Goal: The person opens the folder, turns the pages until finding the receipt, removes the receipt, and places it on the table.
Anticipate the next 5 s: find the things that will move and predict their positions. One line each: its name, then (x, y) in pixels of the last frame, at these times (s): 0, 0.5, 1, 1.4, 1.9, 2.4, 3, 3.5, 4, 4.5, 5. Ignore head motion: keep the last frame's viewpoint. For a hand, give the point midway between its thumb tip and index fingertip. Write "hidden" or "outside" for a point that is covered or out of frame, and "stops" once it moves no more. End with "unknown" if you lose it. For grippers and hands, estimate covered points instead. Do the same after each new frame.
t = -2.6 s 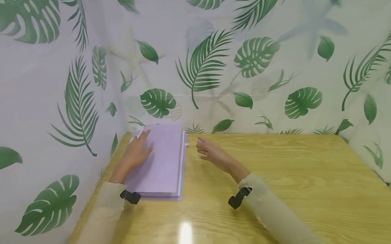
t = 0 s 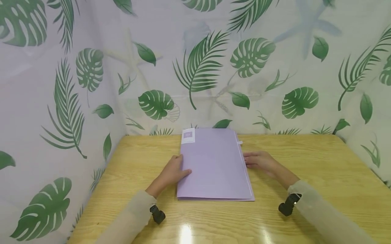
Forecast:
purple folder: (213, 163) (213, 163) (213, 163) (213, 163) (213, 162) (212, 159) (199, 163) (184, 162) stops
left hand: (193, 159) (193, 160) (194, 159) (201, 163) (219, 178) (226, 174) (188, 136) (141, 141) (139, 171) (158, 161) (198, 153)
right hand: (246, 154) (244, 158) (246, 163) (246, 164) unknown

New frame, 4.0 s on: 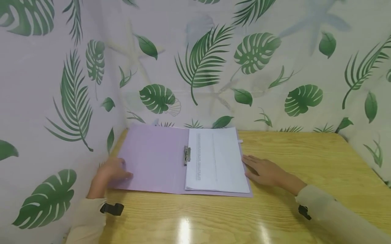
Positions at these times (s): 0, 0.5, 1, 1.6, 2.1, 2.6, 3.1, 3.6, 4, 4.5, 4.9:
left hand: (139, 167) (158, 157) (199, 150) (211, 177) (212, 177) stops
right hand: (246, 162) (246, 162) (247, 162) (246, 155) (237, 136) (237, 136) (236, 136) (234, 135) (239, 134) (226, 146) (218, 150)

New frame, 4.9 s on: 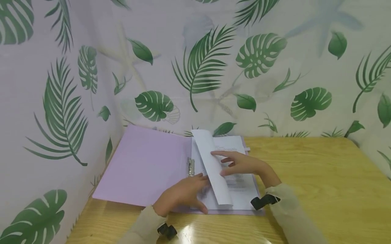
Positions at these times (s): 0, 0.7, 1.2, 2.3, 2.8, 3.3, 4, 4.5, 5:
white sheet with printed table: (211, 167) (206, 166) (197, 166) (174, 167) stops
white sheet with text paragraphs: (233, 176) (233, 176) (233, 176) (233, 176) (233, 176) (233, 176) (228, 170) (224, 168) (223, 171)
left hand: (215, 189) (212, 162) (210, 164) (200, 171) (200, 171) (200, 172) (200, 176) stops
right hand: (221, 160) (214, 156) (213, 153) (243, 135) (243, 141) unknown

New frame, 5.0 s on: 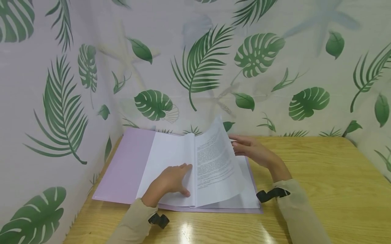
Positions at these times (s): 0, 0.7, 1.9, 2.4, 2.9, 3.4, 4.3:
white sheet with text paragraphs: (218, 164) (211, 165) (202, 164) (193, 166) (180, 165) (176, 167) (173, 168)
left hand: (197, 175) (198, 172) (207, 161) (196, 164) (183, 162) (179, 166) (172, 166)
right hand: (232, 140) (215, 151) (212, 151) (220, 145) (231, 139) (236, 140) unknown

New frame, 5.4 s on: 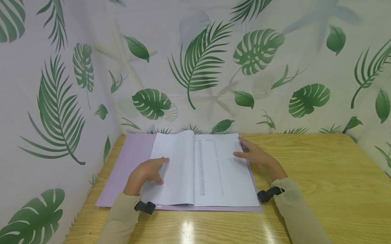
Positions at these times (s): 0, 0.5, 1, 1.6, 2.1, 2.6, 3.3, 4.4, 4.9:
right hand: (239, 143) (239, 143) (238, 142) (238, 142) (239, 140) (238, 135) (234, 135) stops

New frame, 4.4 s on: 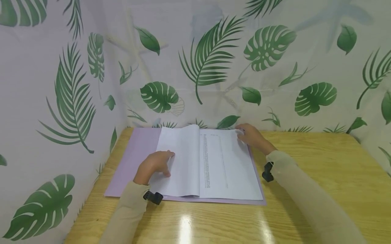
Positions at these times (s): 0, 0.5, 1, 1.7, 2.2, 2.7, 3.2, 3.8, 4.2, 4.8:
white sheet with printed table: (227, 163) (227, 163) (227, 163) (227, 160) (226, 158) (219, 162) (217, 159) (211, 158) (209, 157) (190, 158)
right hand: (239, 130) (238, 131) (240, 128) (242, 134) (242, 139) (233, 145) (224, 146) (219, 148) (218, 148) (213, 147)

